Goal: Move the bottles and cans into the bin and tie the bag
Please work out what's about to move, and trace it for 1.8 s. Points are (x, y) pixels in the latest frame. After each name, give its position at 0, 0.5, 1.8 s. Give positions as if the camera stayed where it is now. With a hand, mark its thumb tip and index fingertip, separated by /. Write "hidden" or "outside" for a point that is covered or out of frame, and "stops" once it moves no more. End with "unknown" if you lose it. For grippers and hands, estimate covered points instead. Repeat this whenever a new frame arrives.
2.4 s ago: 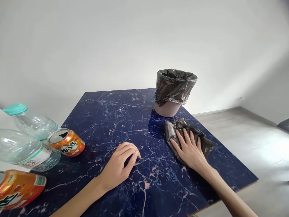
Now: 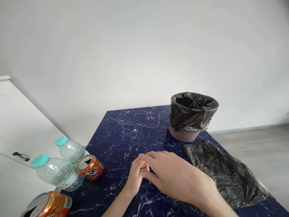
left hand: (146, 157)/(142, 166) (133, 152)/(125, 163) (127, 152)/(122, 162)
right hand: (145, 169)/(139, 161) (152, 163)/(146, 147) (185, 117)/(199, 102)

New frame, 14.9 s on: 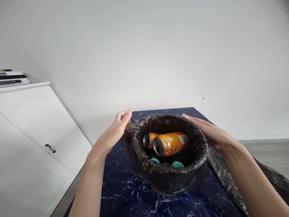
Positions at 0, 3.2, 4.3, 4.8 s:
black bin liner bag: (165, 154) (166, 134) stops
left hand: (132, 115)/(131, 113) (129, 124)/(139, 119) (115, 108)/(119, 103) (117, 116)/(135, 106)
right hand: (182, 117)/(174, 119) (210, 131)/(191, 116) (244, 92)/(254, 100) (234, 101)/(207, 102)

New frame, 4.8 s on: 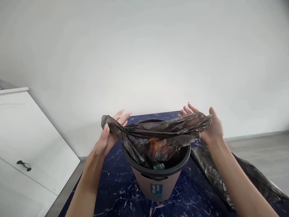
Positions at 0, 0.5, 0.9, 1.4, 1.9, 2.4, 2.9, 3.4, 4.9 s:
black bin liner bag: (157, 140) (157, 142) (155, 139) (154, 153) (144, 155) (137, 159) (133, 162) (140, 162) (146, 167)
right hand: (211, 105)/(191, 106) (190, 138)/(167, 118) (184, 108)/(166, 112) (181, 105)/(181, 124) (142, 153)/(141, 147) (131, 141)/(139, 149) (126, 158)/(128, 147) (117, 138)/(118, 141) (175, 145)/(138, 137)

